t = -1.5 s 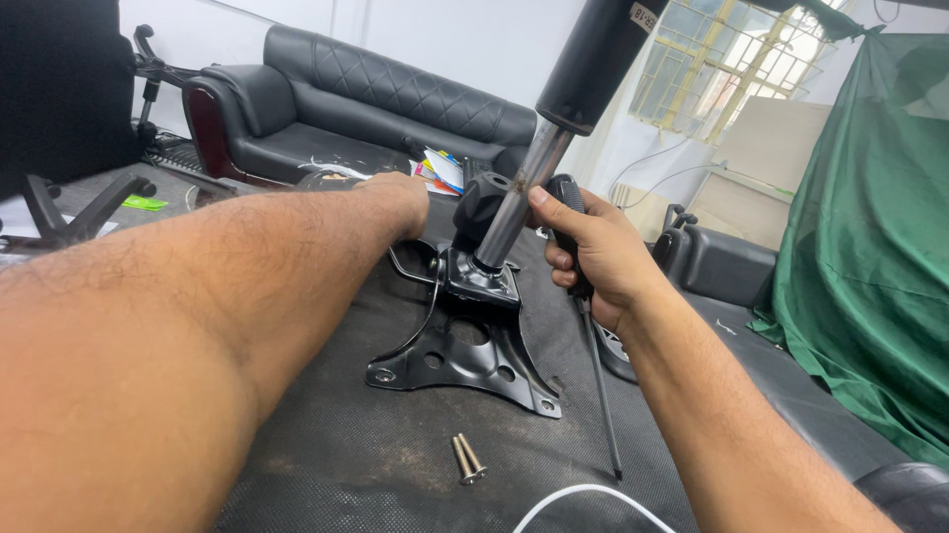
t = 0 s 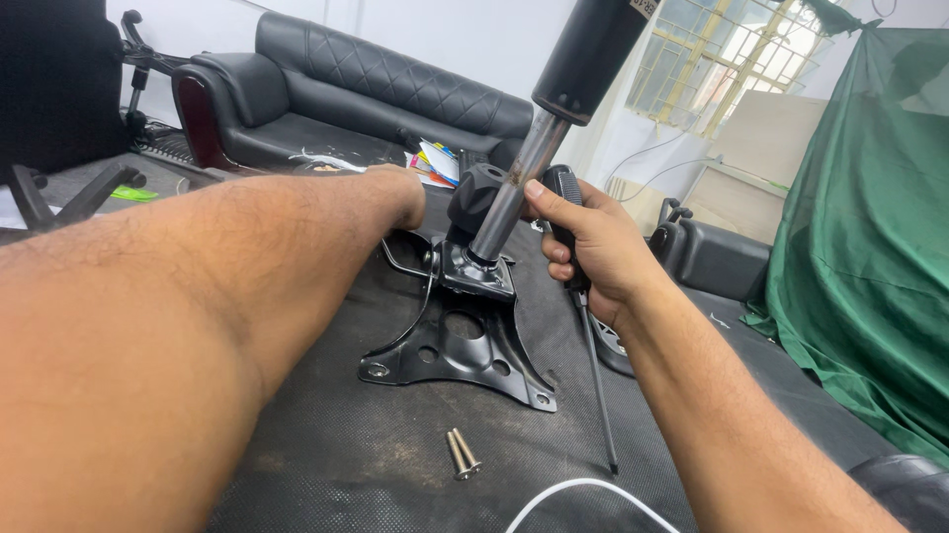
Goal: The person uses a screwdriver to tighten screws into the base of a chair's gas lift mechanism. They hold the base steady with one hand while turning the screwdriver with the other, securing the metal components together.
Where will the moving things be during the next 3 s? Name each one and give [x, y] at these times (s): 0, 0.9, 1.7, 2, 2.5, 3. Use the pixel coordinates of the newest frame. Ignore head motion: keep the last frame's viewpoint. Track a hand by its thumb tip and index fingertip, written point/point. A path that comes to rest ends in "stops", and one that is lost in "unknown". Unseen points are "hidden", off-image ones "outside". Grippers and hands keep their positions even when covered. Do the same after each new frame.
black-handled screwdriver: [580, 301] [578, 300] [571, 298] [573, 298] [725, 407] hidden
left hand: [400, 219]/[393, 209] [410, 229]/[410, 210] [403, 227]/[408, 214] [404, 227]/[410, 214] [433, 222]/[431, 202] [424, 269]/[420, 267]
right hand: [533, 184]/[524, 196] [536, 181]/[524, 199] [545, 167]/[530, 192] [547, 166]/[532, 191] [694, 331]/[685, 319] [699, 463]/[691, 444]

